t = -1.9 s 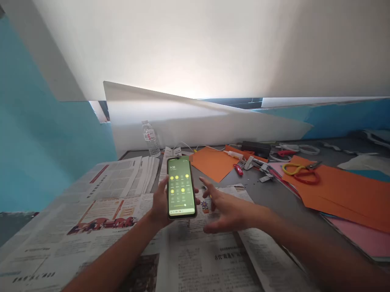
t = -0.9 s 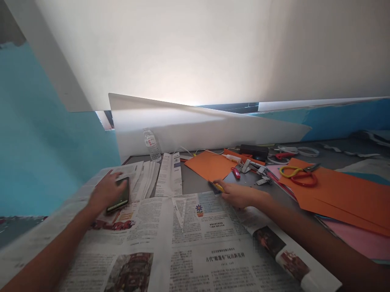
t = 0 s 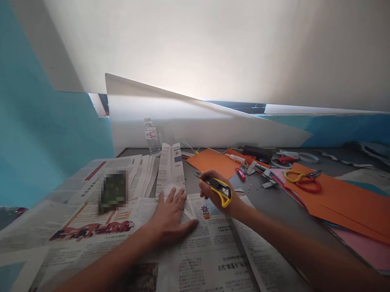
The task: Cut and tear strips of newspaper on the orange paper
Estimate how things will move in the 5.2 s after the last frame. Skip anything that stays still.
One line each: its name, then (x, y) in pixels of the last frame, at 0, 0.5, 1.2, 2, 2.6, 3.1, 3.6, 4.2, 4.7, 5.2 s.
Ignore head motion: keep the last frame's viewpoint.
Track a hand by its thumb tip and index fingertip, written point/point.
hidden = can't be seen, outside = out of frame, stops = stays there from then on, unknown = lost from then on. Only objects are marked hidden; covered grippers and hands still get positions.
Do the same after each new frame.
yellow and black utility knife: (217, 188) (216, 182) (213, 184) (212, 185) (212, 185) (211, 200) (209, 206) (200, 221) (203, 222) (212, 238)
right hand: (199, 183)/(202, 181) (203, 177)/(201, 180) (200, 182)/(199, 179) (199, 183)/(199, 178) (199, 184)/(198, 180) (196, 195)/(196, 196) (195, 203)/(193, 202) (191, 218)/(192, 217) (194, 223)/(193, 220) (196, 235)/(197, 232)

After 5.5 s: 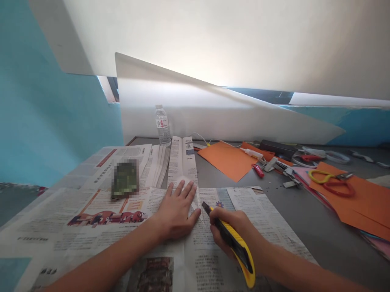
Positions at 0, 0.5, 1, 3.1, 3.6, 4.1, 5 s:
yellow and black utility knife: (233, 241) (234, 249) (232, 261) hidden (250, 224) stops
clear plastic set square: (197, 204) (196, 204) (196, 204) (201, 210) (214, 216) stops
right hand: (213, 233)/(214, 232) (215, 238)/(214, 237) (217, 258)/(218, 258) unknown

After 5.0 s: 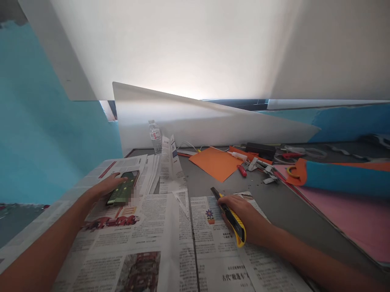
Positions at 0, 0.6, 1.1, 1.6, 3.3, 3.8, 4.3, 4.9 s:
yellow and black utility knife: (230, 217) (231, 216) (229, 217) (232, 207) hidden (344, 173) (315, 143) (271, 165)
newspaper piece with flower picture: (219, 250) (219, 250) (219, 250) (222, 264) (206, 232) (172, 181) (141, 205) (207, 174)
narrow newspaper strip: (269, 266) (269, 266) (269, 266) (269, 266) hidden (263, 174) (263, 165) hidden
left hand: (128, 177)/(121, 173) (127, 174)/(121, 172) (133, 179)/(124, 171) (196, 226)/(196, 202) (180, 177)/(176, 180) (139, 162)/(136, 166) (119, 169)/(117, 174) (186, 142)/(181, 149)
right hand: (225, 217)/(217, 206) (224, 216)/(217, 206) (225, 220)/(217, 205) (230, 207)/(225, 196) unknown

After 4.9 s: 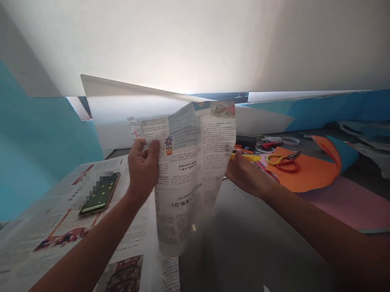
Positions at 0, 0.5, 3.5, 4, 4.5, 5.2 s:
yellow and black utility knife: (246, 156) (275, 161) (262, 199) (268, 210) (248, 205) (224, 200)
clear plastic set square: (181, 199) (181, 199) (181, 199) (181, 199) (181, 199) (180, 188)
newspaper piece with flower picture: (186, 170) (238, 200) (236, 241) (236, 240) (235, 237) (229, 236)
small orange paper sheet: (201, 160) (201, 160) (186, 248) (188, 195) stops
left hand: (159, 139)/(156, 147) (192, 169)/(192, 180) (186, 202)/(189, 185) (214, 256)/(218, 217) (223, 275)/(226, 220) (177, 210)/(182, 188)
right hand: (231, 151)/(210, 160) (253, 160)/(257, 158) (259, 203)/(252, 196) (260, 214)/(250, 203) (223, 194)/(221, 190) (209, 194)/(210, 191)

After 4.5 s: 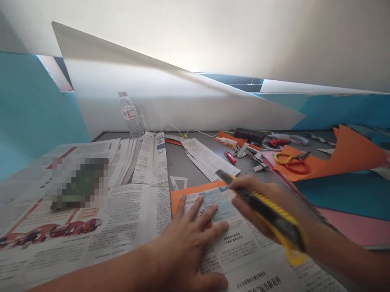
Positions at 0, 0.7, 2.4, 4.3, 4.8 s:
yellow and black utility knife: (268, 215) (232, 202) hidden hidden (271, 208)
clear plastic set square: (179, 183) (179, 184) (223, 202) (239, 202) (239, 205)
newspaper piece with flower picture: (244, 247) (237, 248) (243, 236) stops
left hand: outside/(233, 226) (174, 207)/(180, 182) (217, 199)/(209, 203) (240, 231)/(234, 199) (239, 234)/(239, 200)
right hand: (235, 197)/(233, 192) (215, 193)/(216, 190) unknown

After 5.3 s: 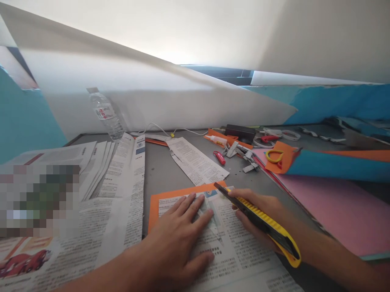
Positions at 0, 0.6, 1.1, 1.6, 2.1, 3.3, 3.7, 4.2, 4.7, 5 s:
yellow and black utility knife: (261, 221) (248, 226) (247, 226) (246, 227) (245, 228) (245, 228) (245, 227) (244, 229) stops
left hand: (210, 261)/(214, 213) (208, 260)/(212, 211) (206, 257)/(212, 211) (212, 264)/(212, 210) (217, 267)/(212, 210) (216, 260)/(210, 212) (219, 260)/(211, 213) (219, 259)/(212, 213) (219, 248)/(211, 217) (219, 247)/(209, 212)
right hand: (238, 210)/(226, 198) (230, 214)/(220, 204) (230, 214)/(220, 203) (229, 215)/(218, 204) (227, 215)/(218, 204) (226, 217)/(217, 205) stops

